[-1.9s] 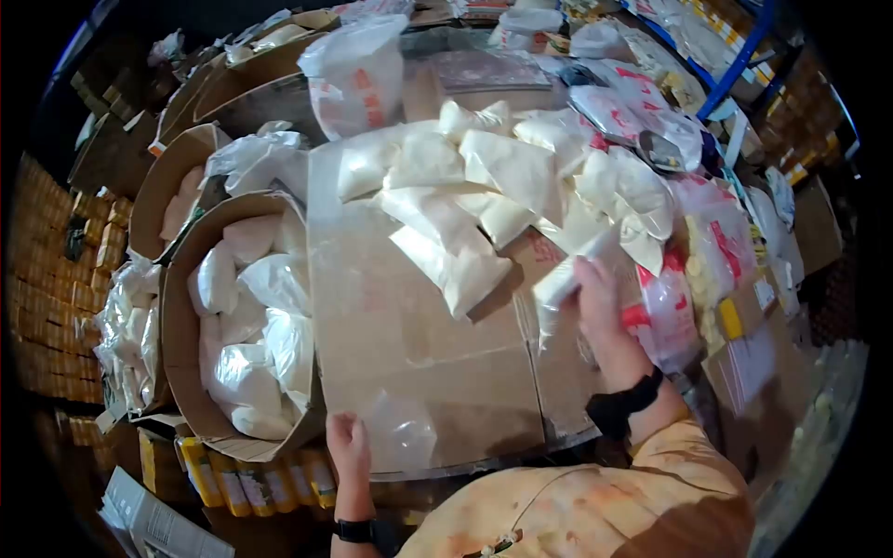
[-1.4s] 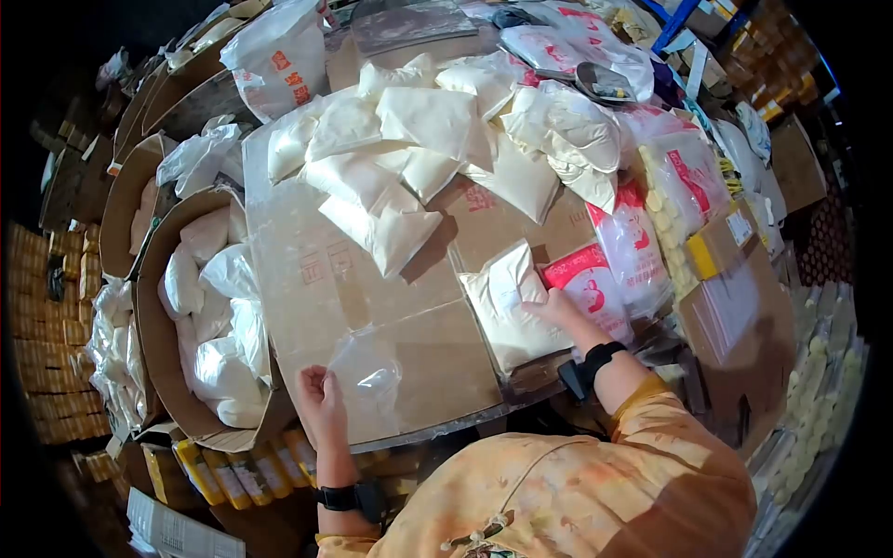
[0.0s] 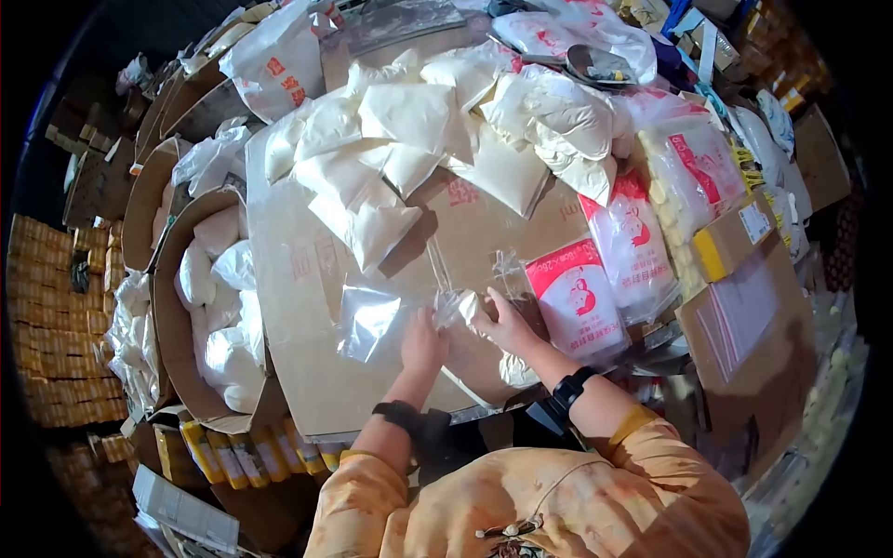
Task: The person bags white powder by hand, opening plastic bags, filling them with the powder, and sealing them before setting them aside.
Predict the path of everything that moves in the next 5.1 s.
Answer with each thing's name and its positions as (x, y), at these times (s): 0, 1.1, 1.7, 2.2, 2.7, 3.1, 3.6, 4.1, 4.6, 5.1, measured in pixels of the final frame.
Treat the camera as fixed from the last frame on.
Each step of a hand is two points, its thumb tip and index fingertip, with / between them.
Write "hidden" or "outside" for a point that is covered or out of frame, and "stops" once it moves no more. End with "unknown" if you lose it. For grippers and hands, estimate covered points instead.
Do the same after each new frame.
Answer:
bag of white powder: (486, 349) (465, 363) (467, 344) (493, 398) (489, 381) (483, 390) (486, 375) stops
clear zip bag: (391, 324) (430, 298) (446, 300) (488, 390) (489, 381) (483, 390) (486, 375) stops
left hand: (442, 326)/(435, 316) (427, 366)/(424, 366) (444, 356)/(439, 354) (473, 422)/(480, 411) (454, 414)/(450, 411) (449, 419)/(441, 422) (442, 379)/(438, 383) (479, 416)/(481, 397) (448, 419)/(448, 416) (442, 413)/(444, 407)
right hand: (475, 320)/(486, 301) (482, 328)/(487, 328) (491, 327)/(482, 326) (514, 384)/(516, 381) (514, 377)/(517, 368) (517, 374)/(529, 382) (522, 367)/(525, 352) (516, 383)/(519, 379) (555, 358)/(556, 354) (531, 351)/(529, 347)

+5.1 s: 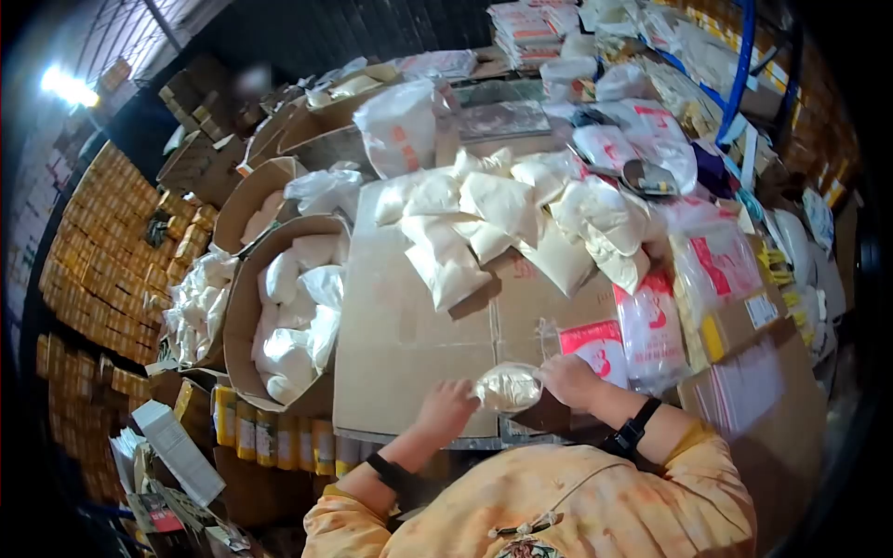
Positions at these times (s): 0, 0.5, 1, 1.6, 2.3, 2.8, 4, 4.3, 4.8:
bag of white powder: (508, 388) (493, 399) (493, 401) (493, 399) (494, 398) (496, 397) (497, 386) stops
clear zip bag: (508, 388) (493, 399) (493, 401) (493, 399) (491, 399) (497, 403) (497, 386) stops
left hand: (468, 409)/(471, 406) (442, 405)/(447, 404) (452, 413)/(454, 408) (448, 406)/(448, 403) (439, 420)/(435, 404) (485, 406)/(483, 389) (459, 402)/(458, 396) (458, 399)/(454, 389) (468, 388)/(477, 384)
right hand: (546, 381)/(545, 380) (538, 400)/(540, 397) (537, 404)/(533, 403) (542, 391)/(540, 391) (554, 389)/(551, 361) (512, 412)/(511, 389) (543, 384)/(545, 379) (539, 386)/(535, 368) (529, 378)/(525, 376)

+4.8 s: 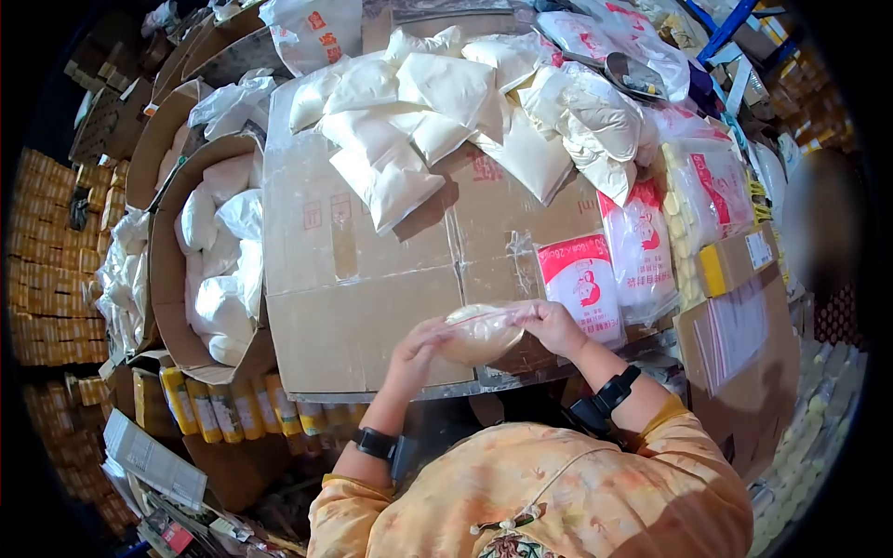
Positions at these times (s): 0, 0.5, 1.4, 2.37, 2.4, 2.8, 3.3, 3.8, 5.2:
bag of white powder: (480, 333) (471, 335) (464, 351) (487, 345) (489, 344) (489, 341) (456, 350) (473, 333) (222, 409)
clear zip bag: (480, 331) (468, 333) (461, 350) (487, 345) (489, 344) (491, 337) (453, 348) (473, 333) (211, 400)
left hand: (438, 341)/(448, 334) (421, 335)/(422, 335) (424, 334)/(423, 335) (501, 328)/(497, 314) (505, 326)/(500, 314) (474, 345)/(471, 339) (431, 345)/(423, 344) (425, 343)/(414, 341) (215, 419)/(224, 397)
right hand: (515, 321)/(508, 317) (482, 323)/(473, 289) (431, 335)/(434, 330) (518, 319)/(519, 315) (518, 318)/(521, 316) (525, 322)/(523, 322) (448, 343)/(449, 339) (538, 309)/(537, 306) (381, 360)/(376, 337)

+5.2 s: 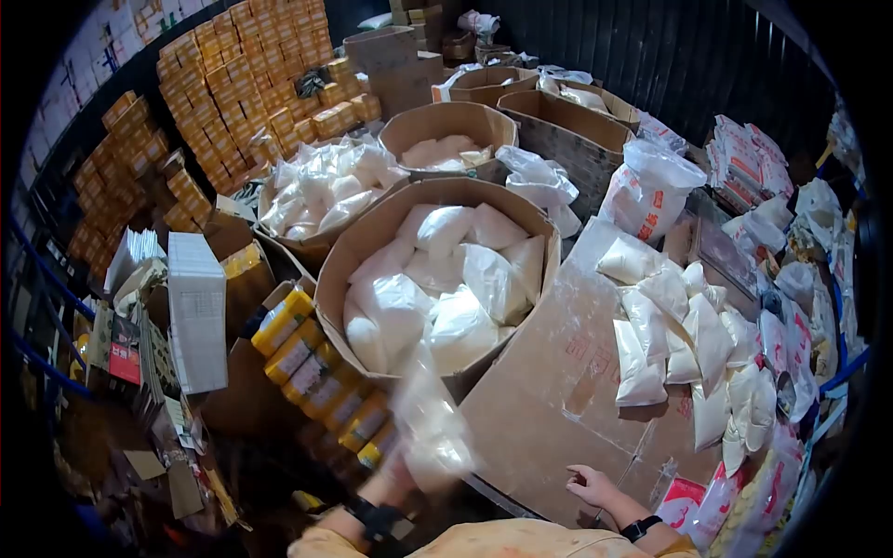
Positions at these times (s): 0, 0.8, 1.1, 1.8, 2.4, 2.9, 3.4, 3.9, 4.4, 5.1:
clear zip bag: hidden hidden hidden hidden hidden (754, 499) (702, 513) (723, 492) (695, 523) (686, 518)
left hand: (418, 435)/(446, 426) (436, 416)/(428, 405) (474, 429)/(465, 414) (632, 497)/(634, 485) (637, 505)/(637, 495) (724, 521)/(722, 518) (717, 507)/(717, 514) (701, 503)/(701, 501) (706, 508)/(702, 510) (698, 511)/(695, 512)
right hand: (567, 487)/(570, 469) (579, 496)/(584, 481) (601, 501)/(605, 486) outside unknown

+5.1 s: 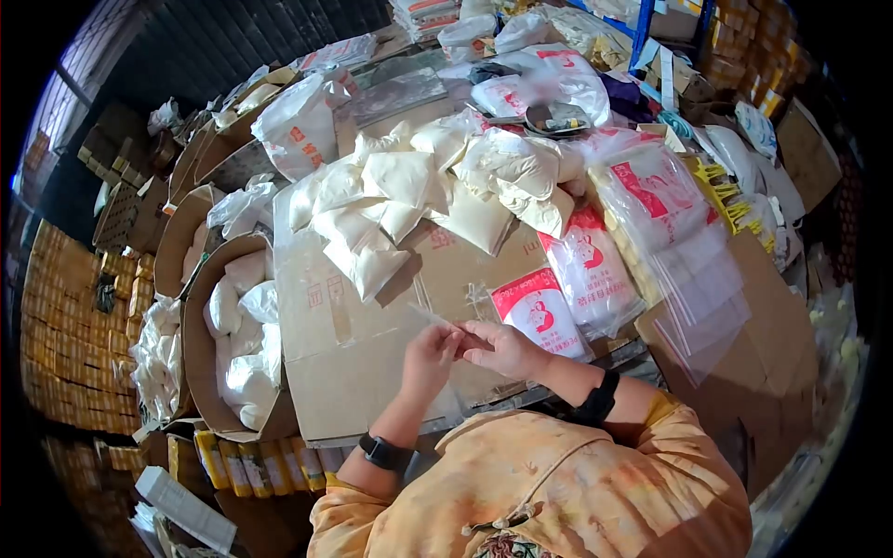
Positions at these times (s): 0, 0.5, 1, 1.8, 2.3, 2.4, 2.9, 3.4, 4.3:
bag of white powder: (519, 165) (519, 165) (519, 165) (519, 165) (520, 171) (503, 174) (483, 285) (447, 300) (450, 365)
clear zip bag: (435, 356) (422, 360) (388, 366) (375, 351) (348, 386) (353, 373) (360, 370) (330, 367) (398, 331)
left hand: (457, 335)/(458, 336) (454, 337)/(456, 341) (446, 351)/(451, 358) (346, 364)/(342, 367) (317, 412)/(313, 414) (317, 400)/(315, 402) (331, 393)/(330, 394) (308, 378)/(304, 384) (411, 356)/(404, 357)
right hand: (467, 353)/(451, 326) (463, 347)/(443, 335) (457, 358)/(456, 359) (468, 252)/(472, 256) (529, 194)/(533, 194) (503, 211)/(505, 212) (509, 270)/(526, 265) (442, 294)/(448, 293) (436, 363)/(449, 359)

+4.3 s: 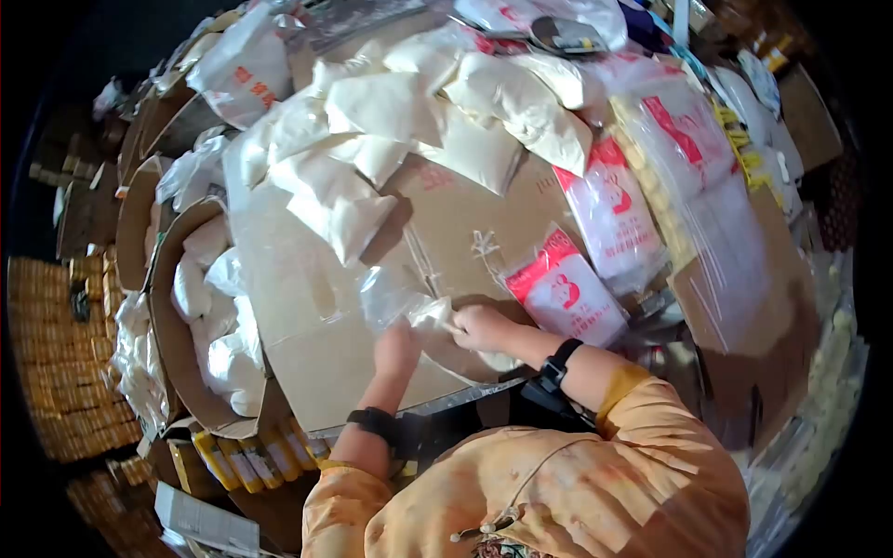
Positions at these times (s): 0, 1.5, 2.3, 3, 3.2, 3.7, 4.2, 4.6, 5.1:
bag of white powder: (467, 342) (460, 325) (439, 356) (433, 356) (413, 329) (430, 322) (404, 355) stops
clear zip bag: (395, 303) (431, 286) (425, 306) (418, 336) (420, 329) (434, 315) (416, 344) stops
left hand: (415, 331)/(407, 334) (421, 334)/(418, 328) (412, 340)/(417, 338) (411, 361)/(422, 354) (400, 364)/(412, 348) (409, 340)/(406, 343) (373, 350)/(371, 365) (431, 392)/(421, 378) (399, 376)/(400, 372)
right hand: (448, 339)/(462, 330) (472, 288)/(479, 292) (457, 318)/(444, 329) (436, 365)/(430, 356) (466, 324)/(465, 316) (465, 297)/(462, 295) (454, 317)/(458, 314) (453, 370)/(442, 353) (470, 338)/(467, 331)

